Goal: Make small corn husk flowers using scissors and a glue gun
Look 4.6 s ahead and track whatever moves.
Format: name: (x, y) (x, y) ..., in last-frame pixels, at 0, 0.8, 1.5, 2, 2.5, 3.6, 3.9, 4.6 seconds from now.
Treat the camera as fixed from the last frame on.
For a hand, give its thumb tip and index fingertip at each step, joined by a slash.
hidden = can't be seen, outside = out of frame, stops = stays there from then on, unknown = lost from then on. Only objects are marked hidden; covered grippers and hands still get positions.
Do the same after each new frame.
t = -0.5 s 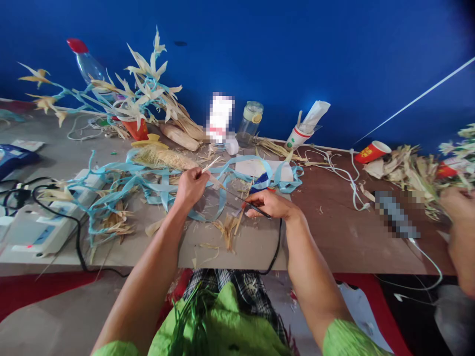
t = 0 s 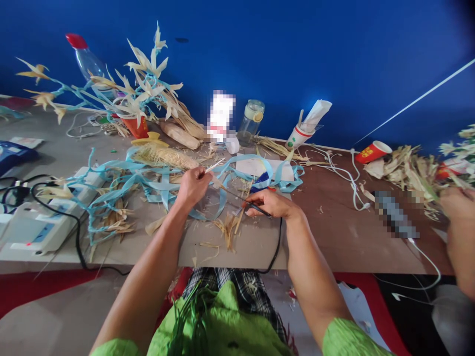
black-handled scissors: (243, 201) (243, 202) (245, 188) (232, 189) (228, 202) (235, 203) stops
small corn husk petals: (212, 168) (213, 166) (190, 157) (194, 155) (202, 158) (224, 167) stops
left hand: (211, 173)/(202, 183) (211, 174)/(201, 183) (203, 164)/(201, 168) (208, 166)/(204, 171) (212, 167)/(210, 171) (225, 172)/(222, 177) (226, 175)/(222, 179) (229, 177)/(223, 181)
right hand: (246, 215)/(241, 209) (246, 216)/(241, 211) (239, 196)/(241, 188) (233, 192)/(239, 189) (228, 190)/(232, 191) (233, 170)/(230, 176) (227, 173)/(226, 180) (227, 174)/(227, 183)

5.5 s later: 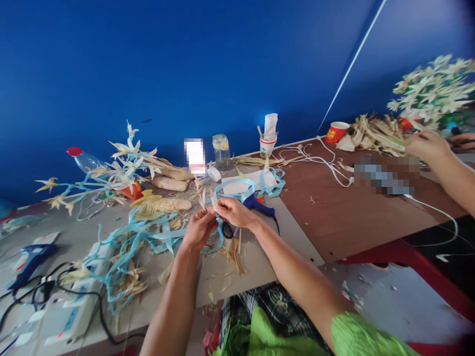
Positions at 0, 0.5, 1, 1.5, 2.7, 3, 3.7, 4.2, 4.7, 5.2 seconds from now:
small corn husk petals: (209, 202) (209, 203) (188, 201) (203, 197) (221, 193) (219, 196) (214, 197) stops
left hand: (216, 211)/(216, 213) (215, 211)/(212, 216) (200, 204)/(198, 212) (209, 208)/(213, 205) (214, 206)/(214, 200) (218, 208)/(218, 206) (215, 207)/(212, 203) (216, 207)/(214, 204) stops
right hand: (213, 209)/(219, 213) (216, 211)/(221, 214) (222, 197)/(225, 204) (220, 197)/(221, 202) (223, 192)/(222, 197) (220, 196)/(219, 201) (215, 199)/(217, 205) stops

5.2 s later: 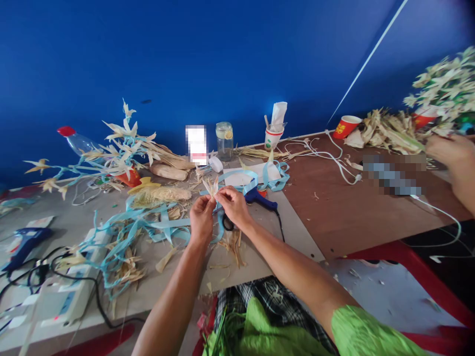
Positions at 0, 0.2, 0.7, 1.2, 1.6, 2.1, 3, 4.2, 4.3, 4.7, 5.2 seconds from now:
small corn husk petals: (212, 189) (212, 189) (204, 188) (200, 187) (196, 186) stops
blue glue gun: (260, 199) (260, 199) (260, 199) (260, 199) (260, 199) (260, 199) (260, 199) (277, 185) (277, 184) (252, 182) (247, 199)
left hand: (216, 197)/(214, 199) (216, 197)/(214, 199) (208, 197)/(206, 198) (203, 197)/(201, 198) (199, 195)/(197, 198) (195, 196)/(193, 197) (193, 196)/(191, 198) (196, 195)/(194, 198) stops
right hand: (216, 194)/(217, 199) (216, 195)/(216, 200) (229, 187)/(225, 186) (229, 181)/(231, 195) (232, 189)/(227, 186) (242, 181)/(236, 181) (241, 176)/(248, 191) (274, 195)/(269, 189) (271, 197)/(266, 192) (260, 190)/(258, 182) (235, 203)/(235, 200)

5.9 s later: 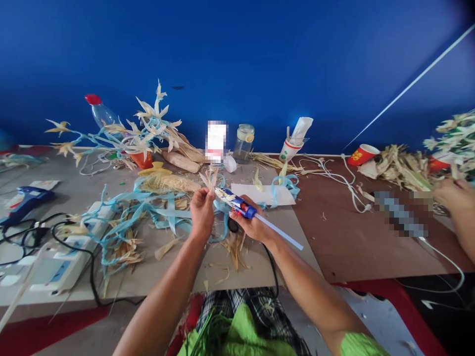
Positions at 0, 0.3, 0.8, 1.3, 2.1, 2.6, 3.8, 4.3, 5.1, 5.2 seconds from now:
blue glue gun: (240, 206) (241, 207) (244, 206) (246, 205) (252, 203) (252, 202) (256, 202) (263, 201) (264, 206) (264, 206)
right hand: (230, 212)/(235, 211) (231, 212)/(236, 214) (233, 212)/(233, 208) (235, 212)/(233, 207) (238, 208)/(234, 204) (239, 208)/(235, 203) (245, 204)/(248, 202) (261, 209)/(270, 204) (221, 192)/(218, 191) (221, 192)/(219, 192)

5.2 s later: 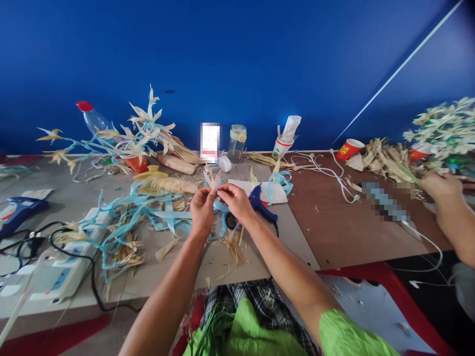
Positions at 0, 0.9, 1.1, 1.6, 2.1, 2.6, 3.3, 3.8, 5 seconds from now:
small corn husk petals: (213, 182) (218, 184) (217, 184) (220, 184) (220, 184) (219, 185) (217, 187) (225, 183) (225, 186)
left hand: (216, 190)/(213, 191) (219, 192)/(213, 191) (214, 191)/(208, 191) (215, 193)/(211, 193) (214, 194)/(212, 194) (214, 193)/(212, 194) (218, 194)/(213, 195) (226, 195)/(224, 191) (217, 195)/(219, 195)
right hand: (218, 191)/(216, 191) (221, 192)/(222, 195) (221, 193)/(222, 194) (221, 193)/(222, 193) (219, 193)/(219, 195) (222, 193)/(220, 193) (220, 193)/(220, 192) (224, 190)/(224, 194) (229, 183)/(228, 182)

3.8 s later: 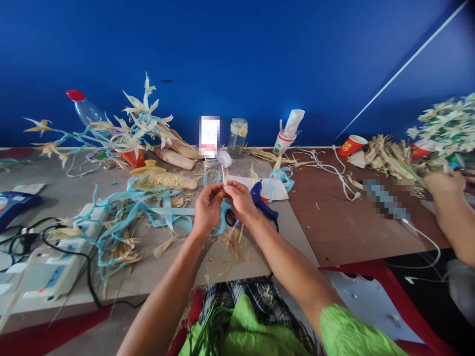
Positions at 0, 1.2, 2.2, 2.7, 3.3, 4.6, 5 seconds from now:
small corn husk petals: (225, 179) (225, 182) (228, 193) (223, 184) (222, 182) (223, 182) (225, 187)
left hand: (226, 192)/(223, 187) (216, 191)/(218, 191) (228, 199)/(225, 196) (223, 195)/(220, 194) (223, 191)/(217, 190) (220, 192)/(217, 192) (219, 194)/(218, 194)
right hand: (223, 187)/(223, 190) (229, 180)/(228, 178) (231, 180)/(237, 188) (233, 181)/(233, 186) (225, 193)/(221, 193) (231, 180)/(229, 188) (231, 181)/(230, 187)

